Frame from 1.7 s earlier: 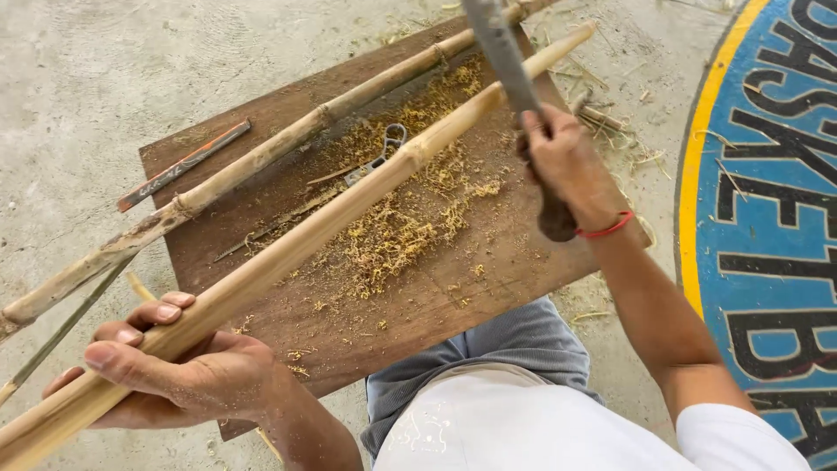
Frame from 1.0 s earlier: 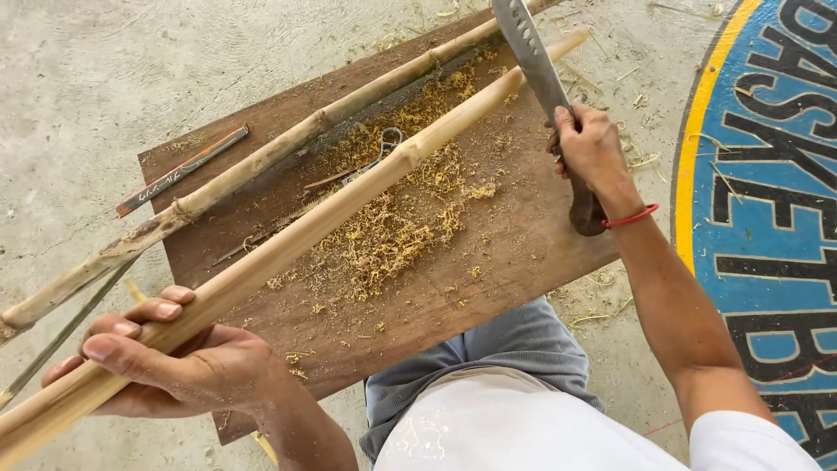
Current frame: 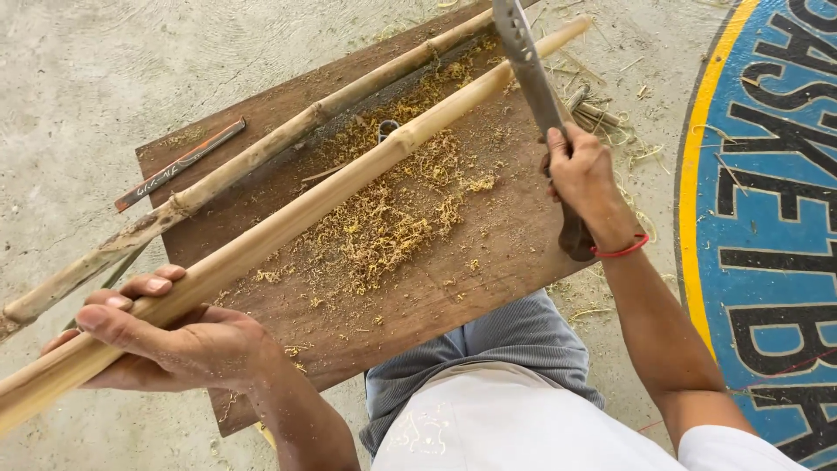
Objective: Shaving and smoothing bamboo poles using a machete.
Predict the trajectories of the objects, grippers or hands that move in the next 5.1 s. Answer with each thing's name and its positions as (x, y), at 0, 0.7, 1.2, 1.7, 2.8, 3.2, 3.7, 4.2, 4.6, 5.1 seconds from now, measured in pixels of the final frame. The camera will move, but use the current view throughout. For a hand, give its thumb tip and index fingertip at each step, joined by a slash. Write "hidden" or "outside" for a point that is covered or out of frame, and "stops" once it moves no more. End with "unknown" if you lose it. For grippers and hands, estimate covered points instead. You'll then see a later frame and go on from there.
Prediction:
smooth pale bamboo pole: (303, 212) (305, 217) (298, 217) (303, 214) (297, 211) (296, 216) (295, 215) (285, 205) (291, 191) (296, 202)
machete with holes in blade: (541, 98) (549, 104) (396, 158) (514, 102) (406, 143) (543, 100) (407, 146) (367, 163) (477, 110) (402, 141)
left hand: (92, 323)/(67, 322) (106, 319)/(78, 324) (99, 324)/(72, 329) (96, 334)/(64, 333) (100, 316)/(79, 311) (98, 333)/(79, 323) (95, 321)/(102, 315) (79, 323)/(72, 306) (90, 293)/(81, 279) (101, 330)/(87, 309)
right hand: (550, 132)/(544, 147) (559, 132)/(550, 147) (469, 211)/(467, 221) (531, 152)/(525, 164) (451, 203)/(450, 207) (555, 139)/(549, 151) (464, 194)/(464, 206) (424, 207)/(421, 206) (499, 142)/(482, 149) (444, 175)/(442, 185)

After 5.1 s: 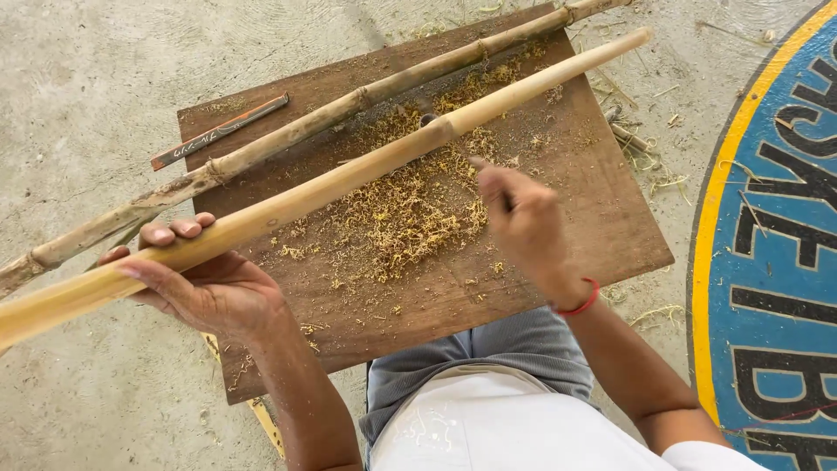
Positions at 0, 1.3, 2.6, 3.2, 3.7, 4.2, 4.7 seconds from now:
smooth pale bamboo pole: (337, 182) (334, 200) (324, 184) (329, 181) (320, 171) (322, 146) (332, 161)
machete with holes in blade: (451, 137) (484, 126) (472, 138) (487, 166) (602, 132) (632, 121) (490, 117)
left hand: (135, 276)/(124, 254) (127, 307)/(121, 280) (57, 298)/(56, 273) (47, 292)/(53, 267) (69, 256)/(83, 238) (91, 211)/(66, 220) (70, 242)/(52, 237)
right hand: (488, 177)/(481, 187) (501, 163)/(508, 154) (509, 179)/(490, 184) (540, 211)/(520, 215) (624, 168)/(602, 177) (642, 149)/(618, 163) (513, 145)/(478, 165)

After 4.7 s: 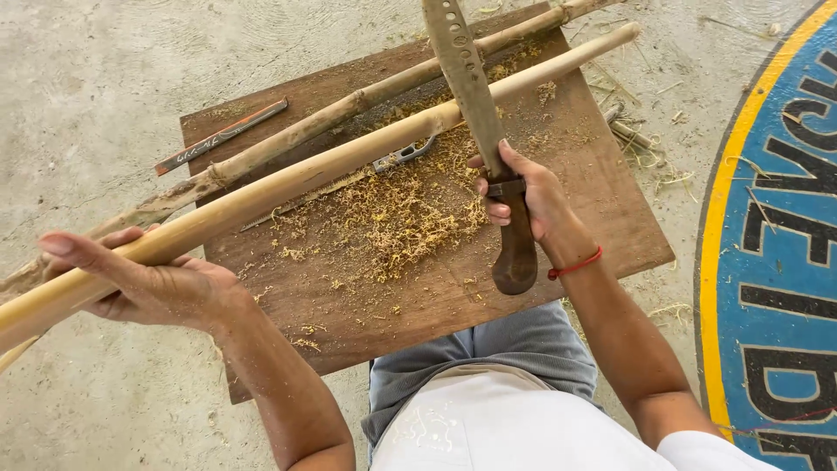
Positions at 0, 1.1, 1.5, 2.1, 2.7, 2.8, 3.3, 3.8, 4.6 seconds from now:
smooth pale bamboo pole: (327, 166) (326, 170) (327, 182) (329, 183) (330, 183) (324, 185) (332, 180) (326, 183) (327, 140)
machete with holes in blade: (481, 118) (475, 104) (452, 122) (455, 120) (467, 120) (445, 137) (405, 145) (436, 125) (558, 98)
left hand: (73, 253)/(56, 250) (17, 307)/(36, 269) (14, 315)/(64, 287) (33, 328)/(80, 295) (39, 324)/(87, 286) (40, 320)/(86, 282) (46, 347)/(62, 287) (54, 350)/(61, 293) (12, 258)/(74, 197)
right hand: (506, 144)/(472, 166) (496, 132)/(458, 155) (481, 141)/(451, 174) (480, 149)/(454, 185) (489, 147)/(462, 183) (483, 157)/(456, 192) (456, 189)/(459, 183) (464, 178)/(476, 157) (581, 139)/(562, 157)

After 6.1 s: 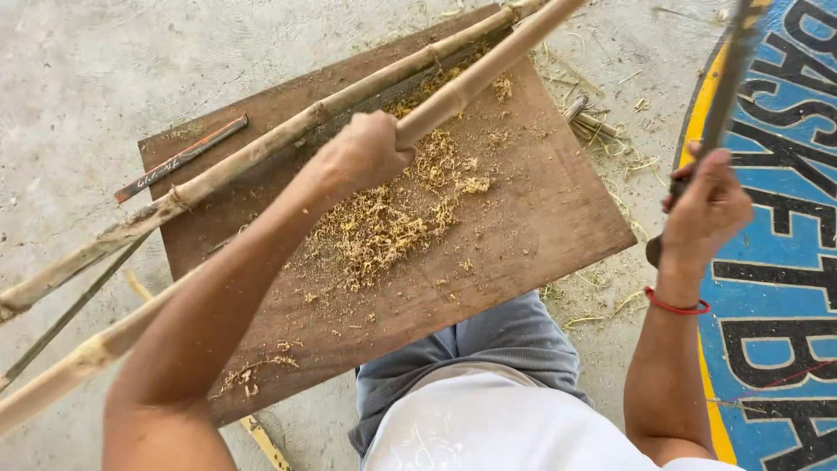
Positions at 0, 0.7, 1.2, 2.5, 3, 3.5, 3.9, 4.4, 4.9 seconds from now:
smooth pale bamboo pole: (408, 131) (419, 194) (406, 237) (398, 241) (411, 244) (414, 254) (411, 252) (408, 259) (405, 253)
machete with holes in blade: (718, 118) (461, 174) (521, 179) (640, 132) (581, 146) (569, 142) (594, 121) (547, 154) (564, 149)
left hand: (402, 163)/(397, 157) (405, 217)/(403, 212) (385, 266)/(378, 266) (348, 290)/(332, 265) (338, 314)/(320, 300) (335, 330)/(322, 293) (329, 333)/(317, 298) (335, 336)/(319, 305) (344, 312)/(328, 321)
right hand: (715, 154)/(675, 157) (504, 218)/(511, 199) (566, 203)/(555, 226) (649, 166)/(659, 173) (594, 169)/(618, 178) (591, 151)/(612, 171) (595, 147)/(614, 169) (573, 171)/(594, 178) (585, 174)/(612, 186)

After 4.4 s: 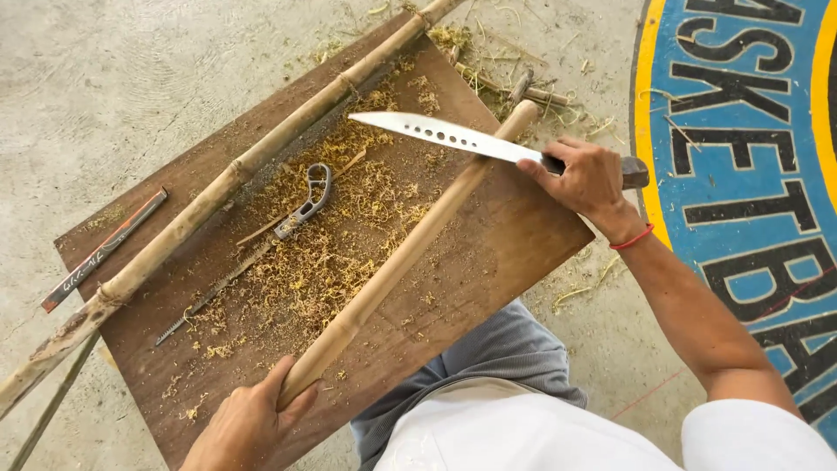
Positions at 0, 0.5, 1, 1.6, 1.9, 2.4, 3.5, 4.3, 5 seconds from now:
smooth pale bamboo pole: (377, 288) (369, 286) (372, 288) (367, 280) (366, 282) (363, 287) (358, 294) stops
machete with holes in blade: (497, 148) (513, 139) (520, 161) (481, 211) (547, 145) (520, 151) (522, 151) (517, 153) (539, 151)
left hand: (314, 391)/(292, 358) (315, 368)/(305, 375) (317, 360)/(305, 401) (313, 342)/(293, 391) (300, 348)/(291, 398) (293, 352)/(283, 400) (300, 377)/(272, 380) (302, 377)/(278, 376) (301, 382)/(282, 378)
right hand: (526, 163)/(551, 163) (539, 163)/(571, 167) (539, 181)/(573, 185) (526, 234)/(514, 246) (582, 177)/(574, 194) (549, 163)/(559, 151) (547, 160)/(562, 150) (542, 163)/(556, 153) (567, 164)/(579, 157)

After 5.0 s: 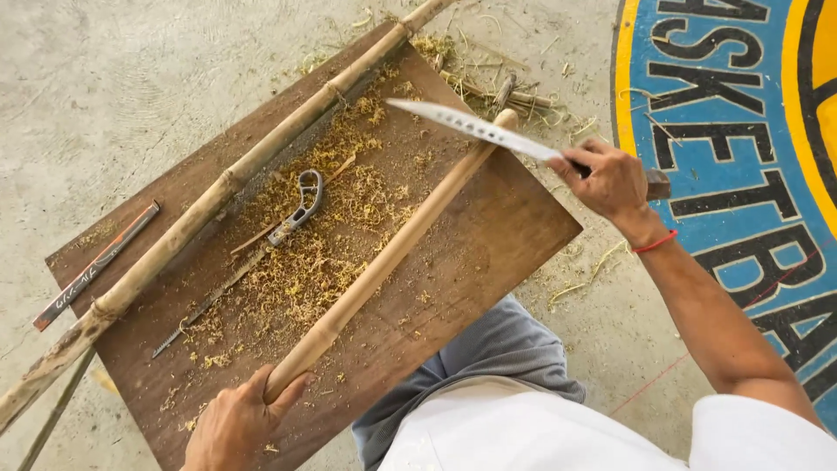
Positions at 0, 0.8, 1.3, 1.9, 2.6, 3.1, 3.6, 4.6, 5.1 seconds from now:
smooth pale bamboo pole: (354, 298) (355, 298) (346, 285) (349, 284) (349, 283) (350, 288) (346, 281) (364, 287) (359, 287)
machete with holes in blade: (526, 147) (558, 124) (518, 164) (534, 143) (529, 148) (557, 135) (536, 150) (515, 190) (565, 134)
left hand: (301, 384)/(282, 383) (304, 378)/(275, 380) (271, 385)/(254, 338) (273, 385)/(261, 340) (269, 384)/(262, 330) (270, 385)/(263, 333) (246, 402)/(224, 387) (286, 416)/(265, 417) (284, 415)/(263, 414)
right hand: (554, 158)/(565, 151) (565, 146)/(581, 147) (543, 186)/(556, 168) (556, 164)/(565, 154) (556, 174)/(567, 162) (569, 154)/(582, 148) (555, 175)/(567, 164) (546, 206)/(554, 188) (577, 166)/(589, 162)

